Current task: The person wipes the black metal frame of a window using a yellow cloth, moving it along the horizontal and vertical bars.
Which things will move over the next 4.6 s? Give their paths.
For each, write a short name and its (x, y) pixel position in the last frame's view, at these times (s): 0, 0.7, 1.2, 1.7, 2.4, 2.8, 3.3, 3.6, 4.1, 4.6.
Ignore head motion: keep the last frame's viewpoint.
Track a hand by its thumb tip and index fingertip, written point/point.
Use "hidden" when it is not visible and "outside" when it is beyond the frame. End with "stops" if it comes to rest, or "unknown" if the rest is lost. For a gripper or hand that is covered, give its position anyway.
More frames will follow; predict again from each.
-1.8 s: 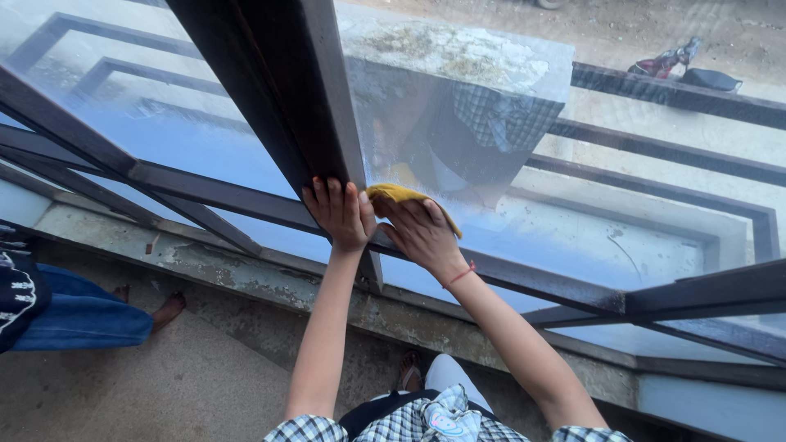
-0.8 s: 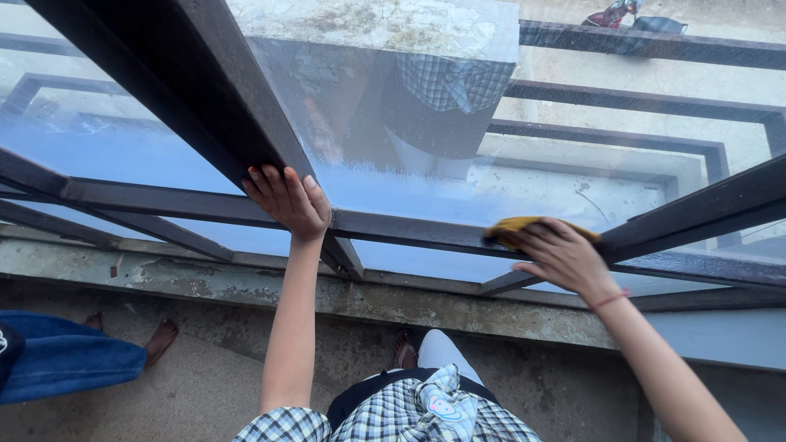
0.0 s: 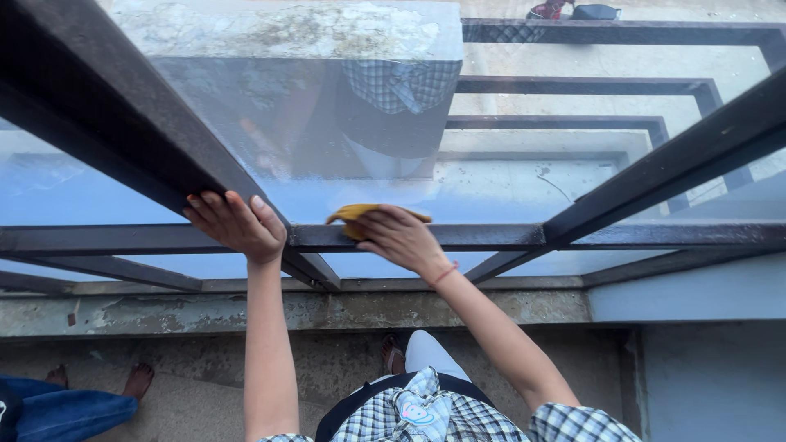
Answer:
yellow cloth: (368, 216) (524, 206) (497, 215) (490, 216) (513, 208) (610, 138) (541, 177) (522, 208) (546, 184) (722, 8)
left hand: (254, 203)/(227, 192) (250, 196)/(223, 188) (252, 199)/(225, 189) (250, 199)/(223, 189) (248, 198)/(219, 187) (251, 200)/(223, 190) (323, 209)/(301, 193) (425, 221)/(446, 218) (456, 218)/(457, 213) (458, 215)/(450, 211)
right hand: (361, 253)/(354, 213) (514, 202)/(544, 193) (503, 211)/(527, 206) (499, 215)/(519, 202) (507, 211)/(537, 193) (553, 175)/(594, 130) (484, 207)/(527, 165) (487, 230)/(515, 197) (508, 209)/(536, 177) (622, 83)/(704, 5)

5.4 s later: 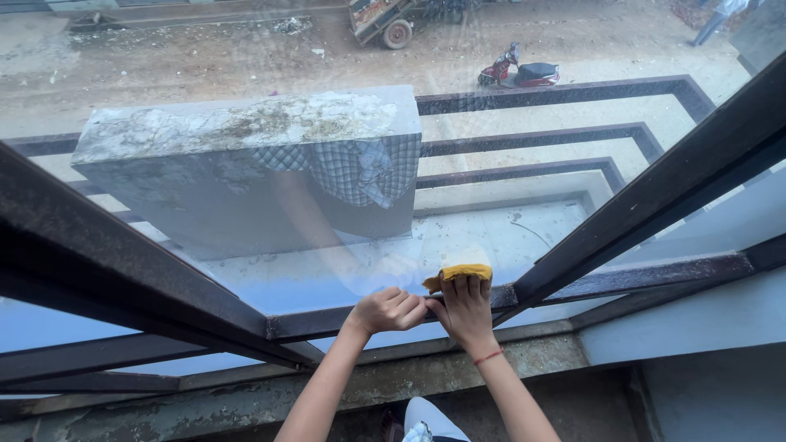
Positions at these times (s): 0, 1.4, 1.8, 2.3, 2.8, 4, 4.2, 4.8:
yellow cloth: (461, 274) (493, 59) (490, 138) (442, 254) (426, 298) (471, 85) (440, 176) (414, 289)
left hand: (424, 299)/(404, 310) (420, 302)/(403, 309) (422, 301)/(403, 306) (396, 287)/(399, 284) (380, 283)/(367, 270) stops
right hand: (428, 301)/(445, 267) (486, 97)/(524, 8) (440, 190)/(467, 135) (414, 274)/(419, 249) (403, 330)/(408, 300) (426, 146)/(454, 82) (406, 211)/(425, 166) (404, 314)/(406, 288)

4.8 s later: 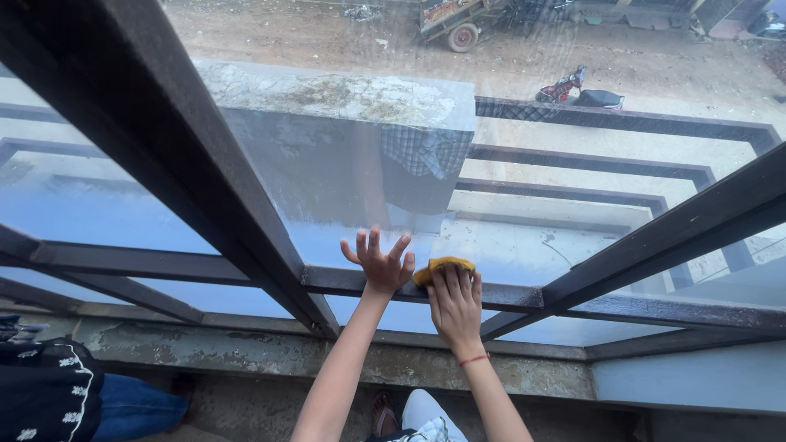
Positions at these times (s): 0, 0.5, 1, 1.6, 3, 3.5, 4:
yellow cloth: (445, 269) (473, 232) (483, 218) (526, 52) outside outside (250, 44)
left hand: (409, 253)/(407, 234) (411, 252)/(404, 233) (505, 289)/(503, 238) (527, 121)/(555, 67) (767, 56)/outside (479, 29)/outside (254, 27)/outside
right hand: (431, 290)/(437, 266) (459, 255)/(461, 230) (503, 252)/(511, 230) (591, 237)/(646, 228) (620, 241)/(659, 236) (623, 240)/(651, 225) (620, 236)/(645, 219)

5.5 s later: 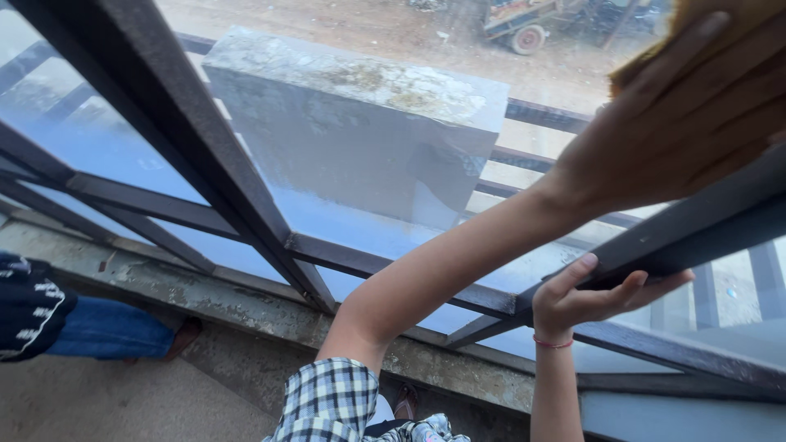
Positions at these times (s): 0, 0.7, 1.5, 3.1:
yellow cloth: (688, 43) (484, 225) hidden hidden
left hand: (763, 142)/outside (511, 257)/(522, 240) unknown
right hand: (599, 268)/(644, 277) (591, 271)/(639, 278) (593, 273)/(640, 278) (579, 264)/(624, 264)

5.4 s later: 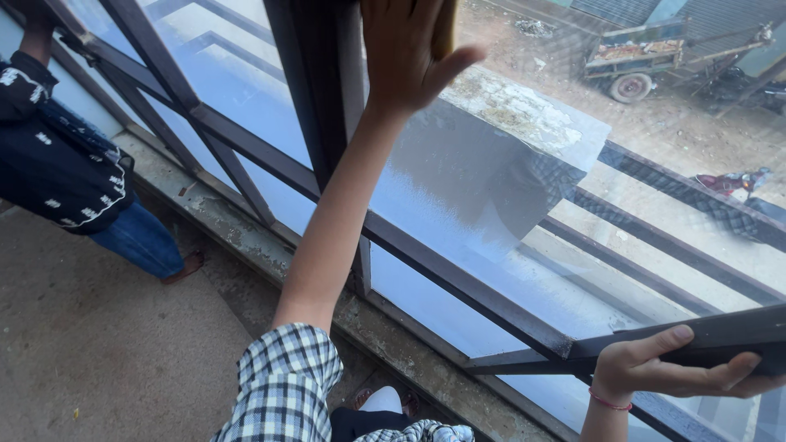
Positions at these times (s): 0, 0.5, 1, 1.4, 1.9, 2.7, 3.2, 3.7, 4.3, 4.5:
yellow cloth: hidden (380, 108) (415, 1) (572, 132) (542, 88) (645, 195) (698, 253) (600, 228) outside (745, 231)
right hand: (682, 336)/(747, 353) (682, 336)/(739, 349) (686, 336)/(746, 348) (680, 334)/(741, 347) (675, 337)/(731, 350) (666, 332)/(722, 348) (668, 334)/(721, 348) (669, 332)/(723, 350) (670, 330)/(727, 347) (673, 330)/(729, 345)

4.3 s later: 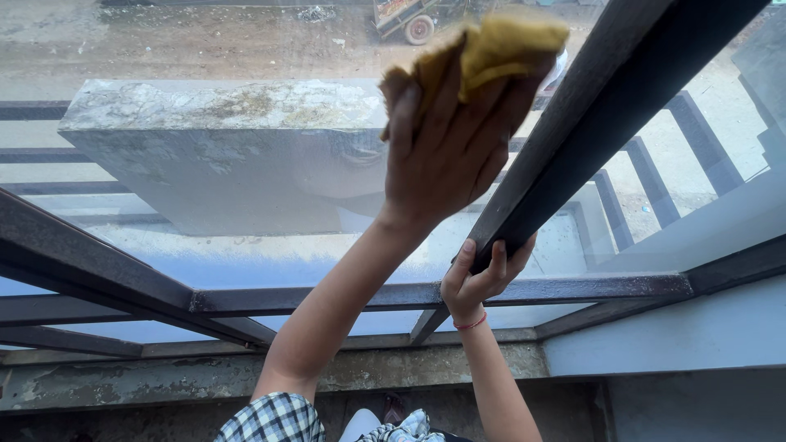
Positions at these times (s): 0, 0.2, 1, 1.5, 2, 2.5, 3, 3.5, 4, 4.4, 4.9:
yellow cloth: (479, 61) (468, 143) (416, 257) (209, 203) (187, 231) (205, 239) (204, 222) (135, 122) (72, 92) (27, 39) (326, 70)
left hand: (501, 134)/(528, 84) (493, 188)/(506, 155) (425, 269)/(440, 255) (267, 221)/(219, 191) (243, 244)/(198, 217) (234, 248)/(214, 236) (207, 249)/(188, 268) (139, 234)/(34, 240) (125, 227)/(39, 227) (121, 230)/(38, 230) (114, 236)/(29, 241)
right hand: (473, 247)/(502, 242) (474, 246)/(502, 240) (475, 250)/(503, 244) (476, 252)/(503, 246) (483, 249)/(510, 245) (352, 267)/(344, 256) (194, 245)/(197, 225) (117, 166)/(114, 112) (68, 145)/(53, 94) (34, 117)/(12, 53) (302, 131)/(339, 64)

